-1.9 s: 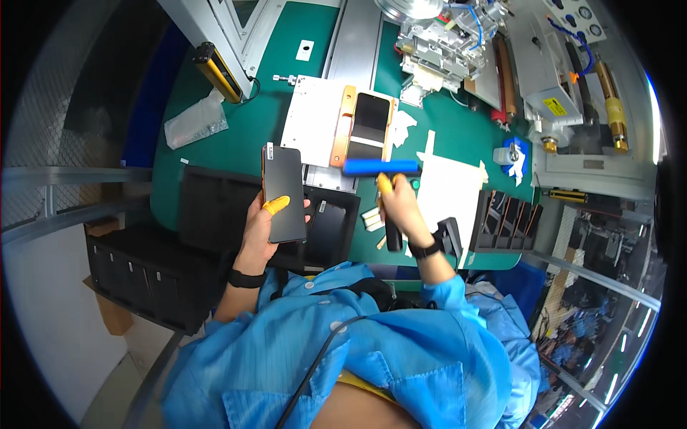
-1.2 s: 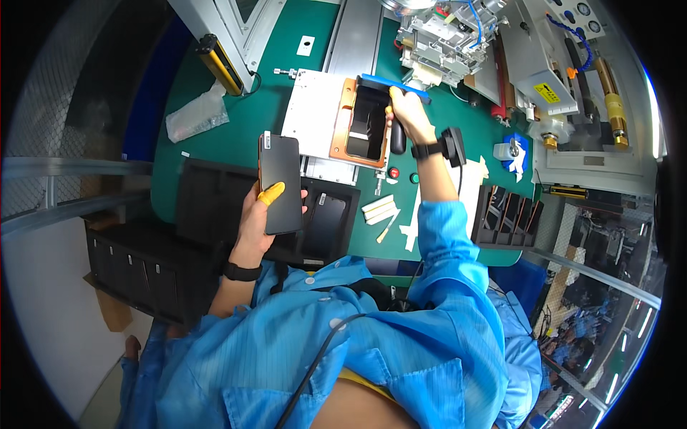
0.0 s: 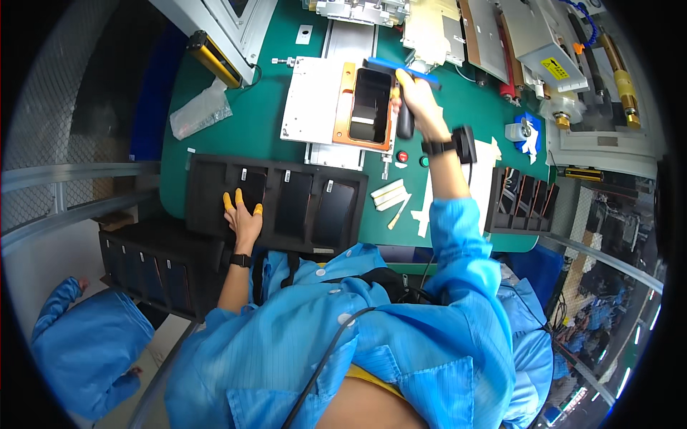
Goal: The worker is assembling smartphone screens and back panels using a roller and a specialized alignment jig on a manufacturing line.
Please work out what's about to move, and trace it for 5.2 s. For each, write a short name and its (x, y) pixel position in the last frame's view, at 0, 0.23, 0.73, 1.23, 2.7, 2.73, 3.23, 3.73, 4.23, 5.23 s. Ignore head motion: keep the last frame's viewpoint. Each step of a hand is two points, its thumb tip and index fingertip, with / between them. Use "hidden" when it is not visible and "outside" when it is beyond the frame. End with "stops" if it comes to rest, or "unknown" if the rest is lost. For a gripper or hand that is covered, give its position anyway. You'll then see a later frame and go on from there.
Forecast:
blue roller with black handle: (404, 74) (391, 89) (445, 177) (444, 205) hidden hidden hidden (439, 207) stops
black smartphone with orange edge: (370, 105) (370, 105) (370, 105) (370, 105) (370, 105) (370, 105) (370, 105) (370, 105) (370, 105) (299, 144)
black smartphone with orange edge: (543, 201) (543, 201) (543, 201) (543, 201) (508, 215) (503, 217) (480, 229) (343, 215) (335, 199) (381, 114)
black smartphone with orange edge: (534, 197) (534, 197) (534, 197) (534, 197) (491, 215) (485, 215) (450, 220) (301, 210) (289, 205) (289, 205)
black smartphone with orange edge: (522, 195) (522, 195) (522, 195) (522, 195) (460, 206) (454, 206) (403, 206) (252, 197) (242, 193) (242, 193)
black smartphone with orange edge: (508, 192) (508, 192) (508, 192) (508, 192) (432, 197) (426, 197) (355, 191) (211, 190) (203, 190) (203, 190)
black slotted phone tray: (522, 203) (522, 203) (522, 203) (522, 203) (451, 221) (446, 220) (399, 216) (277, 214) (272, 210) (272, 207)
left hand: (256, 208)/(236, 191) (256, 206)/(239, 190) (281, 189)/(268, 170) (316, 198)/(315, 183) (393, 226)/(393, 186) (386, 228)/(387, 186) (309, 219)/(307, 174) (185, 199)/(184, 186) (194, 174)/(185, 163) (302, 147)/(302, 130)
right hand: (397, 75)/(395, 90) (382, 95)/(385, 107) (439, 178)/(440, 184) (442, 206)/(444, 208) (488, 226)/(492, 225) (502, 226)/(506, 226) (483, 238)/(475, 234) (363, 223)/(369, 220) (349, 210)/(357, 201) (401, 122)/(405, 109)

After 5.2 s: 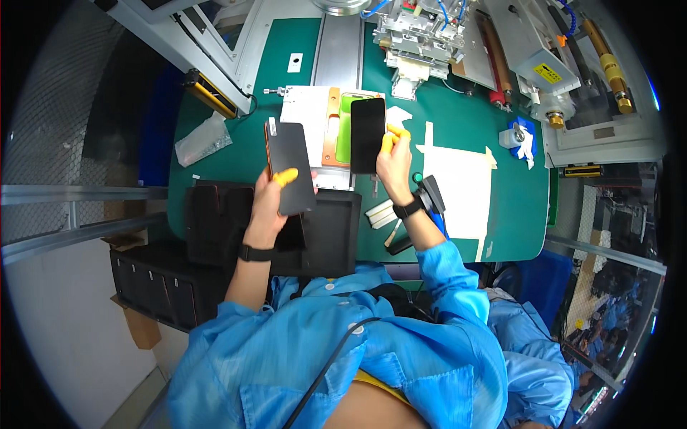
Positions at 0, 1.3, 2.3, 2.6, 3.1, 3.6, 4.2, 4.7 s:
blue roller with black handle: (435, 222) (387, 89) (441, 184) (464, 187) (465, 197) (438, 218) stops
black smartphone with orange edge: (291, 168) (288, 210) (277, 206) (304, 217) (331, 233) stops
black smartphone with orange edge: (290, 233) (290, 233) (290, 233) (290, 233) (290, 233) (290, 233) (281, 220) (335, 215)
left hand: (294, 171)/(293, 155) (297, 215)/(300, 201) (273, 205)/(289, 190) (281, 204)/(311, 193) (321, 232)/(320, 215) (194, 226)/(181, 220) (191, 219)/(184, 213) (340, 130)/(330, 124)
right hand: (390, 141)/(393, 129) (382, 88)/(381, 103) (439, 188)/(437, 195) (460, 190)/(455, 198) (458, 203)/(458, 207) (414, 216)/(432, 219) (301, 222)/(305, 221) (361, 219)/(364, 207)

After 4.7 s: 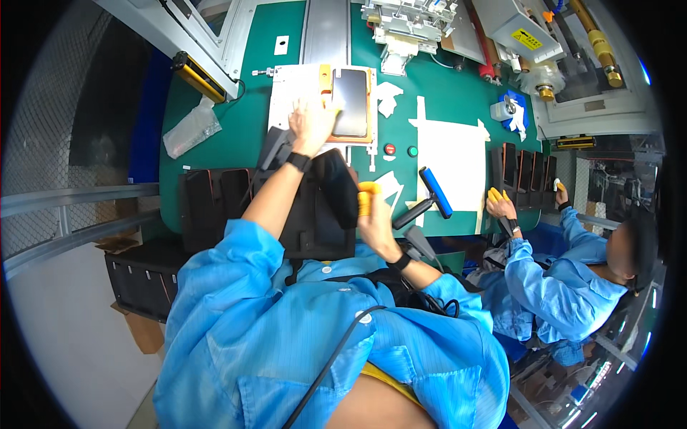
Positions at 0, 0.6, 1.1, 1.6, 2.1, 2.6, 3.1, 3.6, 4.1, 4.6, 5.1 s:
blue roller with black handle: (435, 193) (435, 193) (435, 190) (367, 67) (364, 67) (436, 164) (441, 192) (450, 178) (443, 184) stops
black smartphone with orange edge: (331, 212) (331, 212) (331, 212) (331, 212) (331, 212) (331, 212) (331, 212) (331, 212) (331, 212) (376, 224) (330, 216)
black smartphone with orange edge: (350, 103) (285, 160) (281, 180) (277, 192) (271, 192) (284, 180) (314, 179) (306, 188) (208, 218) (210, 195) hidden
black smartphone with orange edge: (338, 189) (352, 104) stops
black smartphone with orange edge: (236, 193) (236, 193) (236, 193) (236, 193) (236, 193) (236, 193) (236, 193) (236, 193) (236, 193) (285, 207) (243, 195)
black smartphone with orange edge: (200, 198) (200, 198) (200, 198) (200, 198) (200, 198) (200, 198) (200, 198) (200, 198) (200, 198) (230, 207) (199, 198)
black slotted phone tray: (268, 214) (268, 214) (268, 214) (268, 214) (268, 214) (268, 214) (268, 214) (268, 214) (274, 216) (303, 216) (278, 205)
left hand: (333, 109)/(321, 104) (286, 162)/(285, 143) (280, 183)/(285, 170) (270, 195)/(283, 183) (264, 197)/(278, 184) (276, 189)/(289, 168) (274, 172)/(318, 161) (276, 186)/(308, 172) (198, 224)/(193, 213) (199, 203)/(195, 195) (194, 230)/(186, 219)
right hand: (360, 196)/(363, 184) (368, 116)/(374, 103) (432, 199)/(430, 206) (366, 71)/(367, 86) (364, 73)/(365, 88) (434, 163)/(432, 171) (441, 195)/(444, 198) (448, 178)/(448, 184) (363, 210)/(368, 200) (403, 218)/(411, 215) (326, 205)/(329, 187)

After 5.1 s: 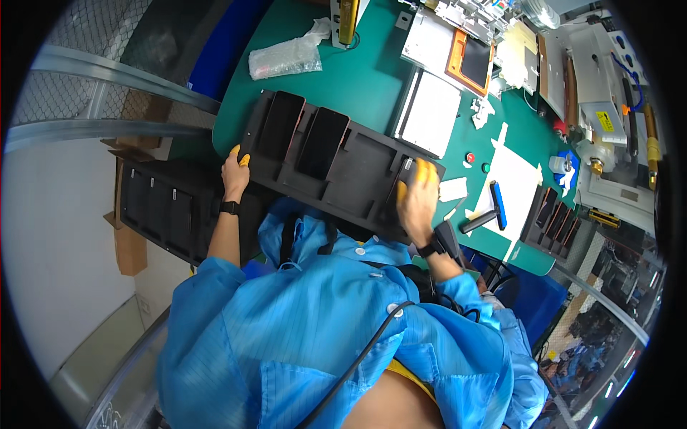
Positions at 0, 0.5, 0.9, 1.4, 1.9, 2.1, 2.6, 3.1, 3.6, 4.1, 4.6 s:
blue roller with black handle: (498, 205) (498, 205) (498, 205) (498, 205) (493, 201) (491, 206) (508, 114) (480, 104) (484, 162) (513, 193) (486, 201)
black smartphone with orange edge: (476, 61) (476, 61) (476, 61) (475, 108) (493, 128) (496, 136) (415, 158) (379, 170) (407, 173) (434, 178) (439, 187)
black smartphone with orange edge: (322, 143) (323, 147) (442, 167) (457, 105) (449, 105) stops
left hand: (242, 161)/(236, 146) (270, 142)/(262, 129) (443, 104)/(431, 93) (446, 114)/(449, 94) (452, 135)/(461, 113) (456, 152)/(459, 117) (379, 130)/(385, 125) (349, 140)/(358, 138) (384, 140)/(387, 138) (416, 141)/(413, 129) (431, 145)/(428, 132)
right hand: (402, 184)/(413, 169) (335, 163)/(341, 158) (455, 184)/(461, 172) (468, 119)/(476, 110) (494, 201)/(492, 211) (480, 215)/(478, 227) (505, 125)/(500, 129) (477, 113)/(471, 117) (479, 174)/(477, 177) (503, 190)/(503, 192) (476, 205)/(488, 209)

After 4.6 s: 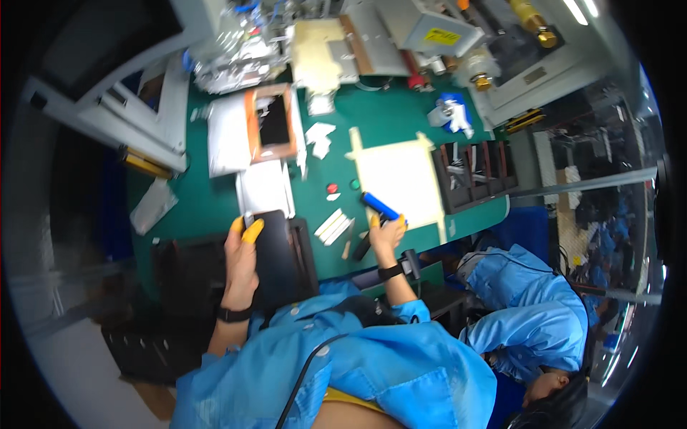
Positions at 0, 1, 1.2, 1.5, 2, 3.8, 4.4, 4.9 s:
blue roller with black handle: (383, 209) (380, 218) (380, 218) (380, 218) (380, 218) (380, 218) (380, 218) (394, 193)
black smartphone with orange edge: (274, 261) (261, 304) (266, 305) (257, 307) (254, 301) (226, 283) stops
black smartphone with orange edge: (273, 120) (273, 120) (273, 120) (273, 120) (273, 120) (256, 164) (212, 242) (213, 242)
black smartphone with orange edge: (167, 268) (167, 268) (167, 268) (167, 268) (167, 268) (302, 163) (281, 157) (281, 157)
left hand: (258, 224)/(255, 212) (272, 254)/(273, 249) (279, 262)/(280, 255) (272, 260)/(272, 252) (267, 260)/(267, 253) (266, 163)/(258, 157) (210, 246)/(216, 229) (209, 245)/(218, 226)
right hand: (378, 218)/(394, 212) (289, 248)/(287, 242) (290, 249)/(293, 248) (299, 249)/(291, 244) (292, 247)/(286, 247) (326, 165)/(328, 156) (359, 181)/(360, 178) (397, 190)/(393, 196)

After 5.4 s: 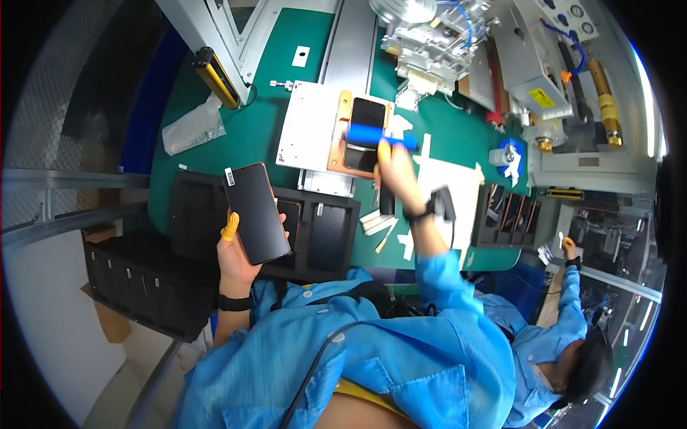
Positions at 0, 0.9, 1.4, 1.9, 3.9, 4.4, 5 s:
blue roller with black handle: (382, 138) (430, 200) (424, 231) (429, 226) hidden (426, 229) (426, 229)
black smartphone with orange edge: (257, 213) (285, 205) (295, 202) (217, 213) (245, 226) hidden hidden
black smartphone with orange edge: (530, 218) (530, 218) (530, 218) (530, 218) (466, 245) (333, 233) (355, 226)
black slotted phone tray: (505, 218) (505, 218) (505, 218) (505, 218) (380, 243) (266, 233) (266, 233)
left hand: (233, 216)/(257, 199) (250, 195)/(285, 186) (264, 189)/(296, 178) (211, 209)/(205, 194) (293, 251)/(296, 215) (171, 215)/(170, 196) (355, 137)/(337, 127)
right hand: (382, 142)/(379, 155) (427, 198)/(423, 210) (424, 229)/(419, 236) (423, 225)/(423, 231) (476, 252)/(474, 248) (357, 238)/(366, 234) (373, 233)/(377, 223)

